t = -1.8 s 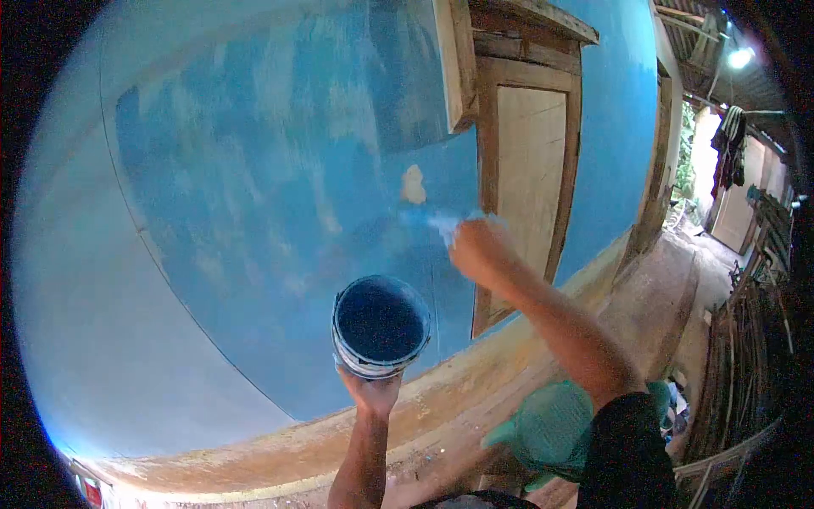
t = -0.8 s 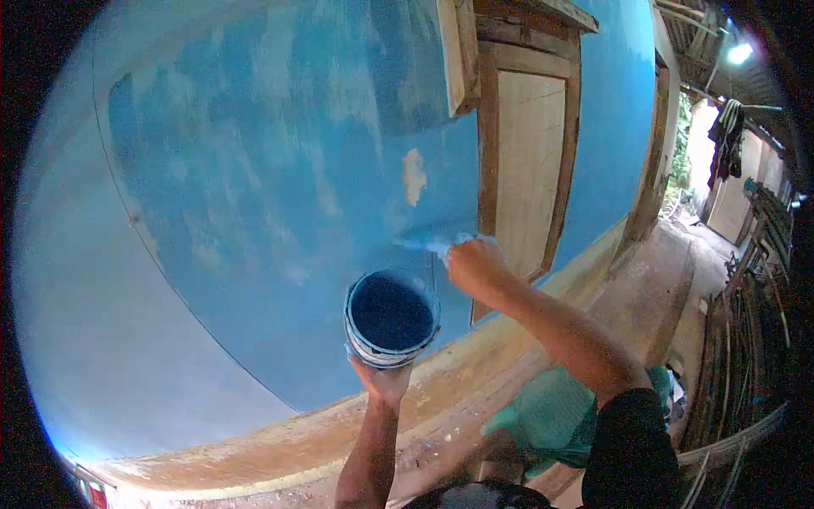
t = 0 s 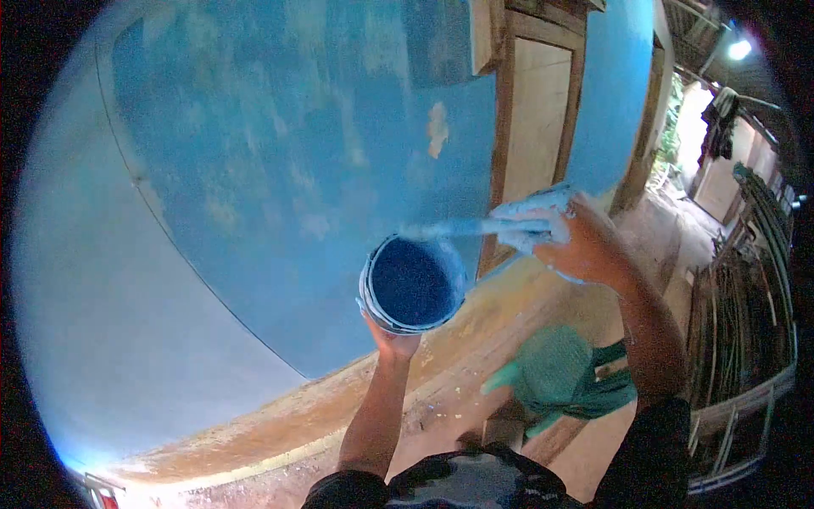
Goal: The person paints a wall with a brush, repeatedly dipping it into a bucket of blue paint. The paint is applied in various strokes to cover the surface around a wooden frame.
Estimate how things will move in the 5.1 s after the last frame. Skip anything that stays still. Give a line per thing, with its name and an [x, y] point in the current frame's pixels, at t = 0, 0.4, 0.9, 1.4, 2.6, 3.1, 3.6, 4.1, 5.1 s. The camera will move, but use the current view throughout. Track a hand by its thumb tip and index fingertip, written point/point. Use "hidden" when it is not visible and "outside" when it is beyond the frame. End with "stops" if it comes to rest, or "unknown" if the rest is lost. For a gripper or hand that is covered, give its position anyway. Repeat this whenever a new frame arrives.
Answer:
white paint bucket: [411, 284] [405, 306] [401, 321] [401, 317] [425, 263] [430, 238] [425, 228] [412, 259] [402, 277]
paint-covered paintbrush: [460, 228] [419, 313] [416, 327] [420, 324] [472, 236] [492, 214] [480, 113] [468, 166] [453, 208]
left hand: [365, 296]/[391, 273] [355, 308]/[389, 286] [352, 324]/[386, 302] [345, 324]/[380, 302] [389, 287]/[418, 270] [397, 268]/[426, 244] [396, 263]/[421, 239] [382, 296]/[402, 269] [375, 305]/[392, 280]
right hand: [508, 240]/[498, 220] [446, 316]/[448, 310] [423, 345]/[426, 338] [453, 348]/[452, 325] [512, 252]/[501, 231] [526, 212]/[509, 202] [511, 141]/[503, 126] [485, 186]/[487, 189] [470, 221]/[469, 220]

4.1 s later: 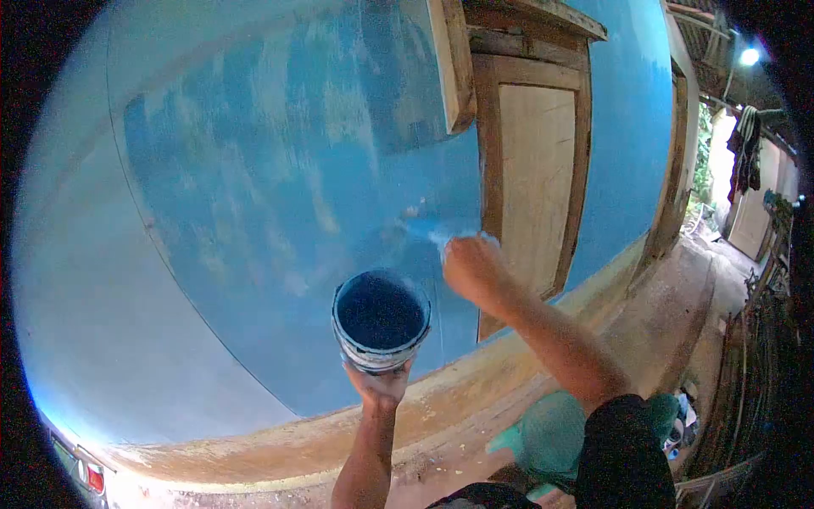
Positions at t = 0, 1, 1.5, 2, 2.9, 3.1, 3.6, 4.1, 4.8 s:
white paint bucket: [380, 321] [368, 337] [355, 344] [330, 339] [308, 342] [301, 345] [295, 349] [285, 357] [264, 366]
paint-covered paintbrush: [430, 232] [419, 273] [409, 278] [394, 241] [333, 222] [338, 232] [328, 243] [311, 221] [264, 216]
left hand: [345, 352]/[372, 329] [336, 359]/[360, 338] [323, 368]/[347, 345] [293, 362]/[318, 339] [272, 367]/[298, 345] [267, 368]/[292, 347] [260, 371]/[281, 349] [253, 376]/[275, 355] [232, 384]/[255, 363]
right hand: [447, 252]/[451, 256] [436, 288]/[436, 286] [420, 302]/[419, 295] [409, 271]/[412, 265] [352, 256]/[359, 257] [349, 276]/[357, 274] [343, 280]/[348, 273] [328, 263]/[332, 253] [276, 255]/[281, 244]

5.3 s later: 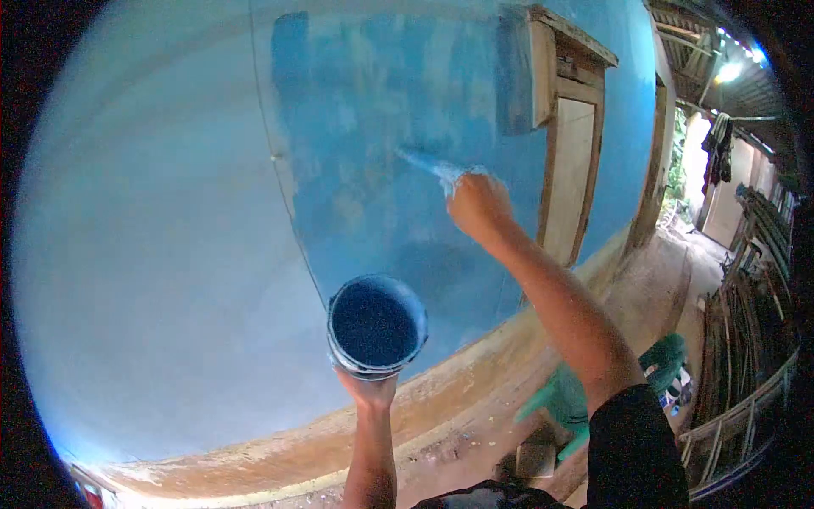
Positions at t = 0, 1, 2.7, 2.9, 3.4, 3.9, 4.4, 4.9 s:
white paint bucket: [376, 327] [404, 352] [449, 339] [459, 329] [492, 271] [519, 217] [516, 160] [514, 161]
paint-covered paintbrush: [432, 167] [431, 357] [507, 327] [505, 321] [550, 246] [577, 172] [559, 32] [553, 55]
left hand: [337, 346]/[358, 321] [358, 359]/[382, 334] [453, 372]/[448, 345] [440, 355]/[450, 332] [471, 297]/[494, 276] [504, 245]/[518, 229] [503, 190]/[513, 174] [501, 187]/[510, 173]
right hand: [451, 206]/[453, 207] [454, 362]/[456, 359] [544, 317]/[534, 310] [535, 334]/[529, 314] [570, 263]/[564, 246] [597, 185]/[588, 175] [561, 44]/[560, 34] [552, 68]/[552, 52]

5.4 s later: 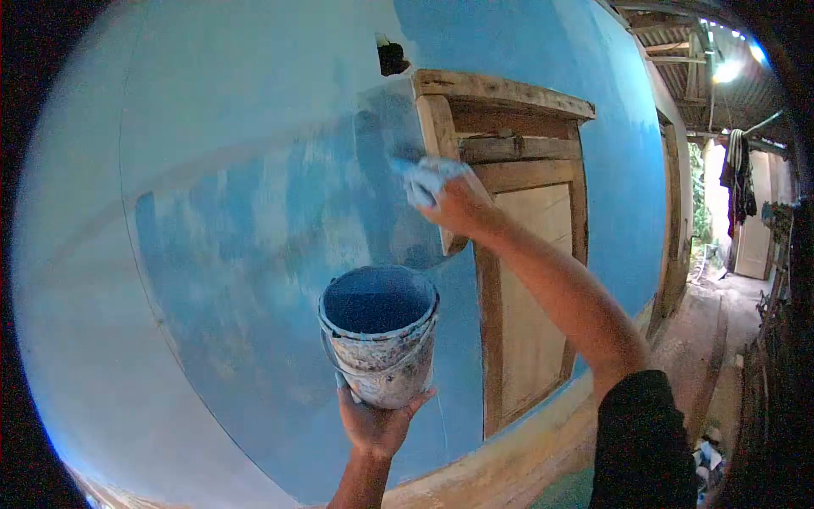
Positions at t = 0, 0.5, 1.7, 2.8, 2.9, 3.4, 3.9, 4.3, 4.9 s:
white paint bucket: [379, 336] [377, 342] [391, 366] [393, 385] [395, 385] [426, 411] [415, 417] [406, 421] [384, 401]
paint-covered paintbrush: [410, 171] [417, 192] [441, 273] [459, 279] [443, 300] [395, 415] [396, 428] [389, 437] [356, 403]
left hand: [342, 378]/[377, 350] [342, 383]/[378, 356] [343, 393]/[382, 375] [348, 409]/[383, 392] [354, 409]/[388, 392] [384, 416]/[409, 401] unknown
right hand: [413, 179]/[413, 175] [415, 205]/[419, 197] [448, 284]/[448, 272] [466, 307]/[464, 295] [459, 316]/[456, 305] [428, 419]/[419, 406] [408, 438]/[402, 433] [397, 444]/[393, 438] [384, 430]/[368, 413]

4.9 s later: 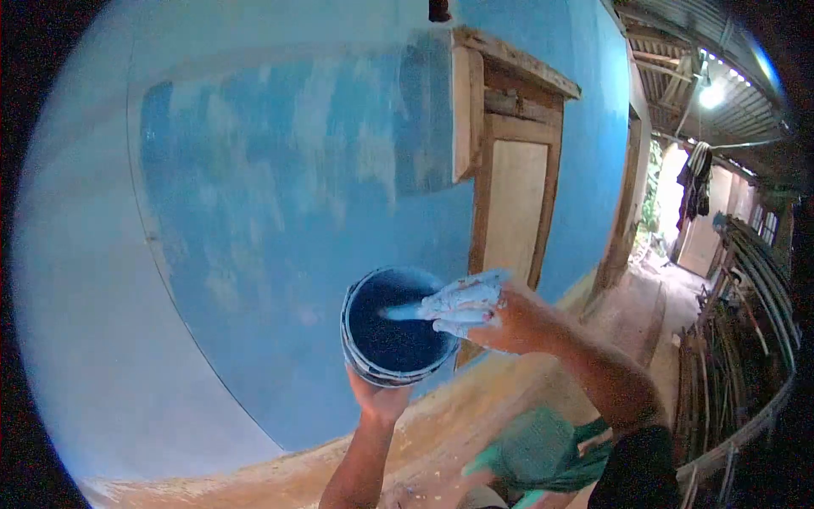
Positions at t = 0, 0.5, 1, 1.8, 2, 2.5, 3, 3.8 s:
white paint bucket: [398, 326] [398, 290] [426, 221] [427, 240] [421, 240] [410, 247] [396, 268] [412, 271]
paint-covered paintbrush: [417, 312] [425, 269] [492, 54] [473, 53] [464, 57] [460, 46] [453, 185] [454, 138]
left hand: [361, 353]/[384, 331] [362, 326]/[395, 301] [388, 261]/[417, 238] [380, 275]/[410, 253] [378, 276]/[408, 254] [368, 285]/[395, 263] [367, 305]/[387, 280] [393, 309]/[400, 286]
right hand: [449, 336]/[431, 320] [463, 297]/[443, 281] [504, 53]/[503, 56] [477, 56]/[482, 53] [464, 72]/[467, 65] [471, 68]/[473, 61] [473, 200]/[463, 192] [468, 153]/[459, 148]

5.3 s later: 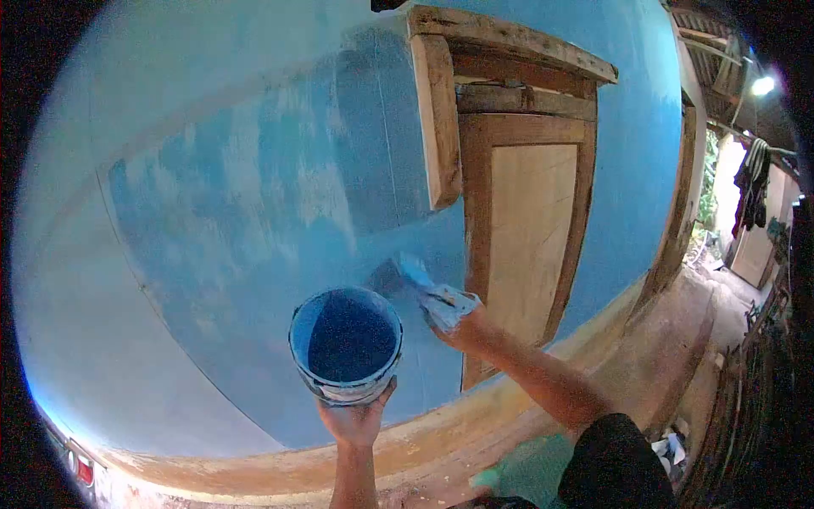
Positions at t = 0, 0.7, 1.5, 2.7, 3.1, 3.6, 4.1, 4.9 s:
white paint bucket: [347, 345] [355, 350] [357, 358] [337, 365] [316, 351] [362, 354] [351, 353] [351, 359]
paint-covered paintbrush: [424, 280] [425, 219] [430, 235] [361, 277] [340, 157] [390, 168] [414, 276] [395, 250]
left hand: [314, 385]/[342, 355] [321, 389]/[349, 360] [328, 395]/[353, 366] [306, 406]/[333, 376] [285, 395]/[308, 358] [326, 396]/[352, 361] stops
right hand: [428, 309]/[421, 296] [428, 247]/[433, 237] [425, 267]/[422, 252] [386, 290]/[363, 278] [352, 192]/[338, 175] [415, 195]/[398, 183] [425, 291]/[410, 281] [411, 269]/[405, 264]

